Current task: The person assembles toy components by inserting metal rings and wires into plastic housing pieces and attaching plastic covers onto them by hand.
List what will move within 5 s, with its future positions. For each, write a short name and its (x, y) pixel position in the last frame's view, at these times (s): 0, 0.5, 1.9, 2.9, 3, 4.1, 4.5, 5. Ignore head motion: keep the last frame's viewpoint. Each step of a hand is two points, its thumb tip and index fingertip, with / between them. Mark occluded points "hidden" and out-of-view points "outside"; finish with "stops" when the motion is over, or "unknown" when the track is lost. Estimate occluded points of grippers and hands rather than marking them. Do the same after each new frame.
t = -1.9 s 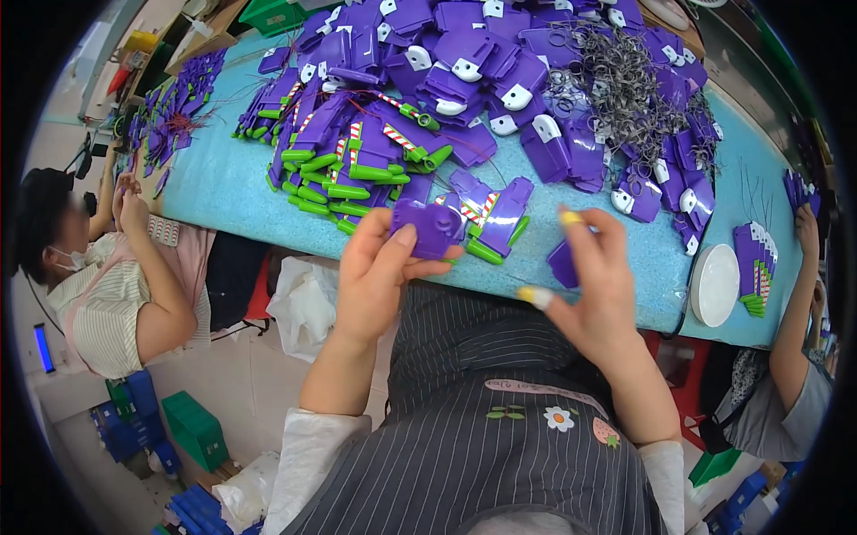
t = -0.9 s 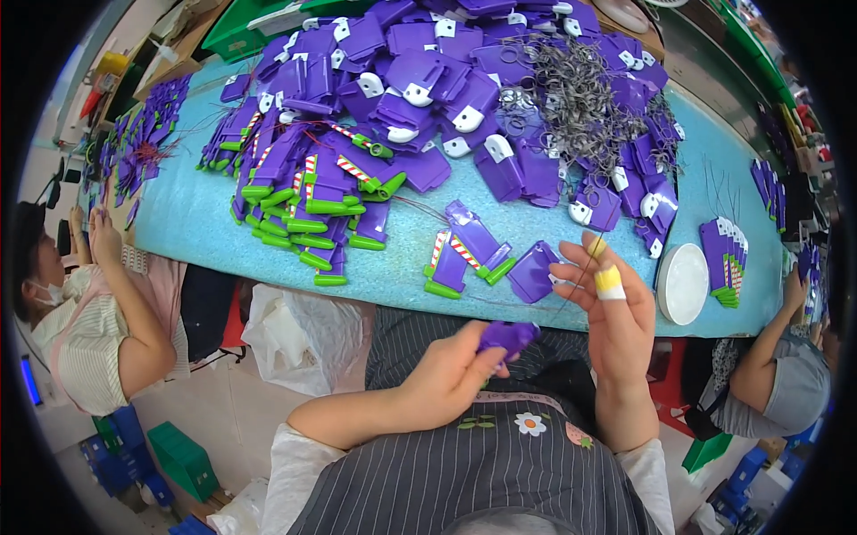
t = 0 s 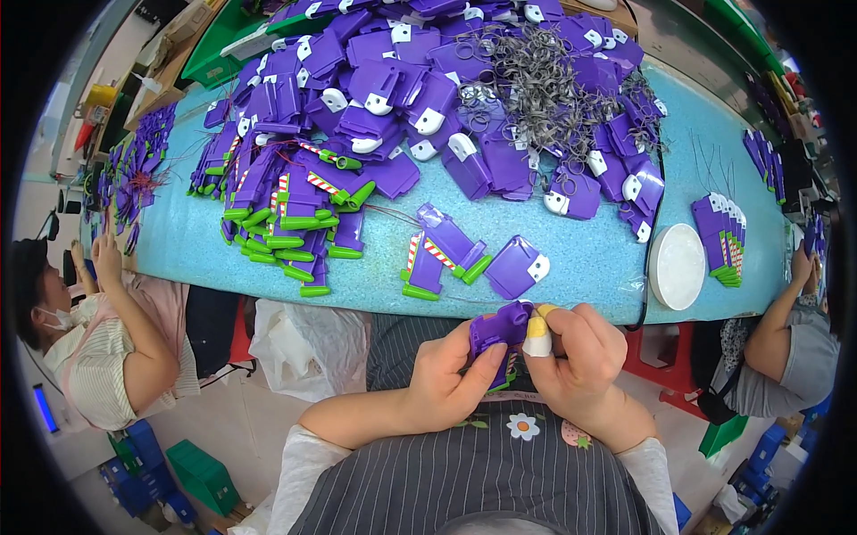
purple housing half: (501, 326) (521, 360) (477, 311) (478, 302) (479, 303) (524, 319) (556, 322) (551, 332)
purple wing with green tip and wire: (501, 366) (499, 392) (494, 354) (492, 348) (495, 350) (534, 362) (550, 372) (531, 373)
metal ring spring: hidden hidden hidden (580, 244) (583, 252) (687, 283) (667, 328) (570, 327)
left hand: (499, 351)/(509, 319) (508, 381)/(525, 357) (480, 338)/(492, 299) (477, 326)/(489, 292) (479, 327)/(491, 293) (516, 343)/(534, 307) (545, 349)/(565, 309) (531, 355)/(551, 317)
right hand: (532, 332)/(545, 311) (569, 216)/(564, 202) (561, 226)/(572, 209) (591, 271)/(594, 250) (595, 275)/(597, 255) (693, 302)/(697, 300) (678, 330)/(685, 325) (584, 334)/(591, 322)

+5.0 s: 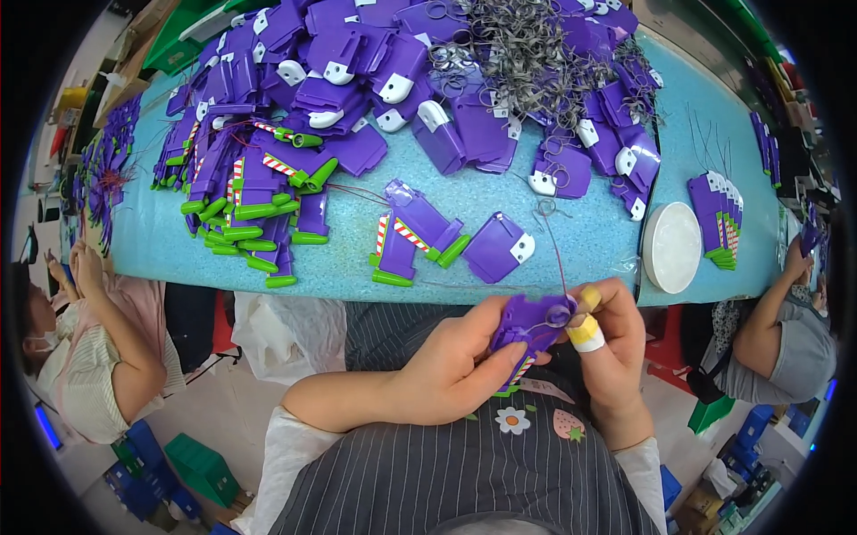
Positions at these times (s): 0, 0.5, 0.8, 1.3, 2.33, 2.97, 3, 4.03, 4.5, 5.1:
purple housing half: (536, 321) (481, 368) (472, 326) (503, 349) (496, 353) (453, 300) (449, 295) (730, 282) (712, 198) (698, 193)
purple wing with green tip and wire: (514, 368) (476, 412) (465, 391) (492, 400) (495, 382) (489, 335) (489, 335) (698, 319) (717, 226) (709, 232)
purple cover with white corner: (499, 247) (499, 247) (553, 255) (500, 354) (496, 363) (455, 304) (451, 299) (733, 283) (713, 198) (698, 193)
metal ring spring: (557, 316) (503, 363) (486, 314) hidden hidden hidden hidden hidden hidden hidden
purple housing half: (435, 139) (435, 139) (435, 139) (435, 139) (435, 139) (435, 139) (435, 139) (435, 139) (435, 139) (472, 309)
purple cover with white corner: (439, 135) (439, 135) (439, 135) (439, 135) (439, 135) (439, 135) (439, 135) (439, 135) (439, 135) (477, 310)
left hand: (514, 347)/(536, 304) (467, 395)/(494, 363) (468, 368)/(483, 320) (493, 389)/(508, 342) (496, 369)/(504, 344) (440, 314)/(444, 283) (437, 311)/(443, 281) (471, 232)/(413, 144) (425, 163)/(409, 140) (454, 356)/(460, 261)
right hand: (573, 324)/(580, 310) (539, 297)/(545, 263) (559, 269)/(579, 250) (521, 353)/(513, 319) (508, 375)/(526, 352) (507, 363)/(515, 355) (510, 364)/(518, 355) (714, 318)/(741, 266) (721, 213)/(737, 202) (484, 347)/(483, 263)

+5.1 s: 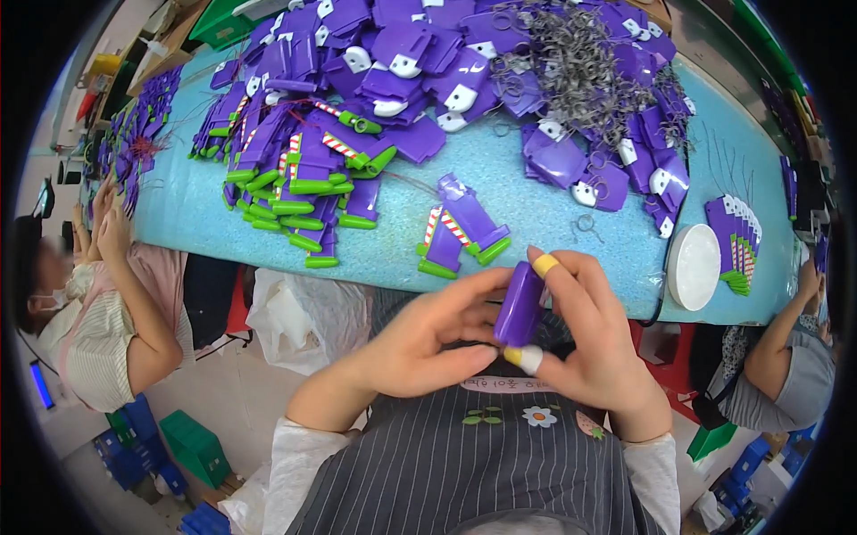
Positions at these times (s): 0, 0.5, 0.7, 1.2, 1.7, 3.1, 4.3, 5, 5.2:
purple housing half: (516, 305) (412, 252) (439, 255) (484, 280) (484, 285) (532, 337) (504, 294) (519, 310) (547, 311)
purple cover with white corner: (524, 305) (528, 241) (545, 227) stops
purple wing with green tip and wire: (473, 218) (473, 218) (494, 216) (480, 340) (475, 336) (507, 374) (514, 347) (525, 358) (542, 362)
metal ring spring: (585, 223) (585, 223) (585, 223) (585, 223) (585, 223) hidden (601, 237) (710, 283) (704, 306)
left hand: (498, 346)/(511, 258) (403, 254)/(418, 239) (421, 253)/(440, 241) (464, 278)/(489, 264) (476, 301)/(493, 274) (514, 345)/(524, 302) (508, 324)/(524, 281) (521, 336)/(539, 299) (539, 344)/(560, 304)
right hand: (523, 343)/(535, 260) (530, 276)/(523, 214) (518, 285)/(504, 248) (494, 383)/(491, 342) (565, 304)/(555, 281) (577, 227)/(596, 194) (610, 253)/(617, 246) (721, 303)/(726, 297) (715, 314)/(721, 309)

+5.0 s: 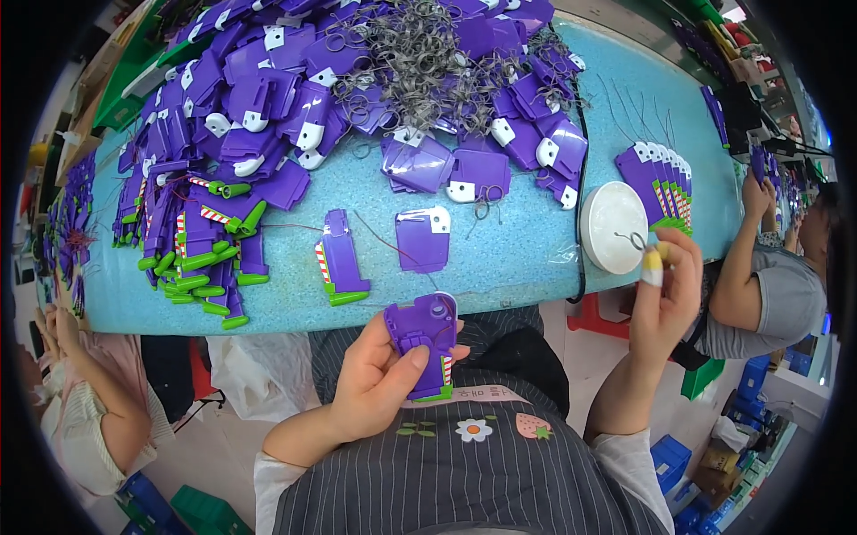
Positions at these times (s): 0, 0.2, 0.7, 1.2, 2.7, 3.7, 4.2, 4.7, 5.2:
purple housing half: (422, 324) (445, 320) (457, 325) (448, 318) (450, 354) (441, 353) (393, 318) (399, 304) (408, 313)
purple cover with white corner: (423, 239) (423, 239) (423, 239) (423, 239) (444, 363) (442, 363) (398, 322) (403, 308) (411, 316)
purple wing with green tip and wire: (430, 373) (445, 375) (453, 383) (441, 366) (441, 412) (446, 380) (429, 344) (449, 342) (441, 338)
metal ring spring: (635, 241) (627, 271) (555, 327) (470, 317) hidden hidden hidden hidden hidden
left hand: (422, 351)/(435, 310) (440, 356)/(454, 311) (450, 362)/(461, 312) (436, 351)/(453, 305) (442, 401)/(454, 345) (442, 375)/(450, 346) (384, 333)/(382, 307) (396, 317)/(401, 300) (402, 319)/(402, 301)
right hand: (651, 259)/(655, 251) (641, 276)/(647, 269) (581, 319)/(580, 311) (499, 315)/(493, 303) (465, 361)/(457, 327) (458, 370)/(473, 347) (446, 368)/(446, 349) (470, 365)/(472, 353) (453, 354)/(457, 340)

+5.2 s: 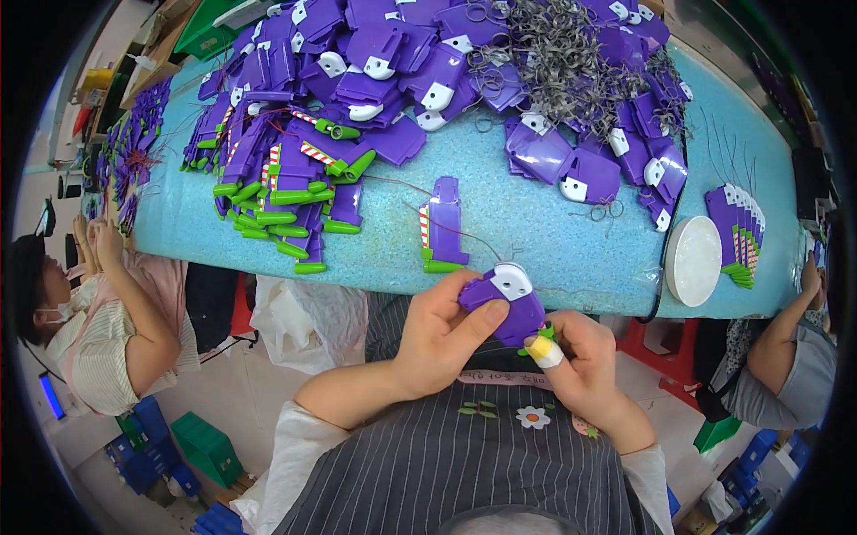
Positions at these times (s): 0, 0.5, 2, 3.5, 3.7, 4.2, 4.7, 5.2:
purple housing half: (499, 297) (525, 311) (545, 347) (791, 225) (723, 203) (727, 215) stops
purple cover with white corner: (503, 301) (529, 316) (545, 356) (792, 227) (723, 203) (727, 215) stops
purple wing with green tip and wire: (526, 329) (546, 345) (546, 363) (770, 264) (730, 240) (736, 252) stops
purple housing half: hidden hidden hidden (535, 157) (537, 155) (534, 330) (396, 151) (469, 254)
purple cover with white corner: (540, 147) (540, 147) (540, 147) (540, 147) (540, 150) (543, 331) (552, 224) (552, 224)
purple wing with green tip and wire: (443, 225) (443, 225) (443, 225) (443, 225) (443, 225) (443, 225) (443, 225) (736, 283)
left hand: (497, 302)/(498, 284) (529, 327)/(525, 309) (546, 365)/(549, 344) (559, 262)/(524, 163) (533, 192)/(511, 130) (521, 351)/(553, 275) (372, 169)/(353, 169) (442, 254)/(428, 249)
right hand: (531, 347)/(537, 334) (538, 350)/(544, 335) (574, 360)/(573, 307) (764, 271)/(774, 249) (733, 221)/(743, 212) (550, 353)/(570, 265) (484, 287)/(487, 214) (729, 363)/(733, 305)

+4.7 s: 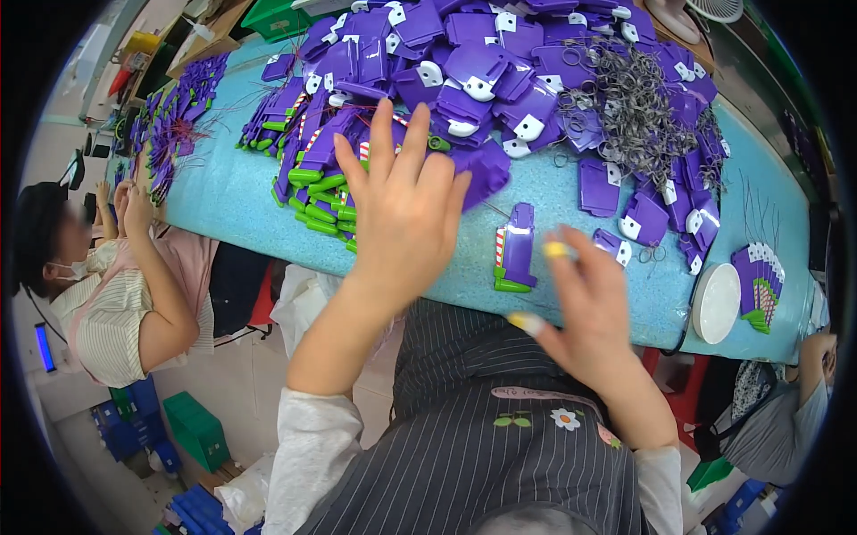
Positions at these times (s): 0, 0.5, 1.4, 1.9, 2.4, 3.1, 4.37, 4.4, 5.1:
purple housing half: (479, 171) (527, 276) (555, 213) (555, 213) (545, 242) (566, 341) (562, 328) (561, 329) (562, 336)
purple wing with green tip and wire: (516, 249) (753, 318) (590, 302) (625, 320) (588, 303) (556, 368) (575, 363) (577, 365) (577, 371)
purple wing with green tip and wire: hidden (499, 198) (527, 215) stops
purple wing with green tip and wire: hidden (449, 179) (478, 199) stops
left hand: (461, 185)/(444, 182) (507, 274)/(499, 267) (499, 241)/(533, 238) (564, 242)/(543, 193) (533, 251)/(548, 228) (561, 356)/(566, 330) (567, 349)/(582, 324) (567, 350)/(582, 326) (565, 360)/(579, 333)
right hand: (540, 308)/(557, 242) (741, 388)/(748, 339) (608, 343)/(600, 329) (637, 359)/(632, 344) (607, 349)/(600, 334) (676, 267)/(656, 232) (598, 344)/(614, 327) stops

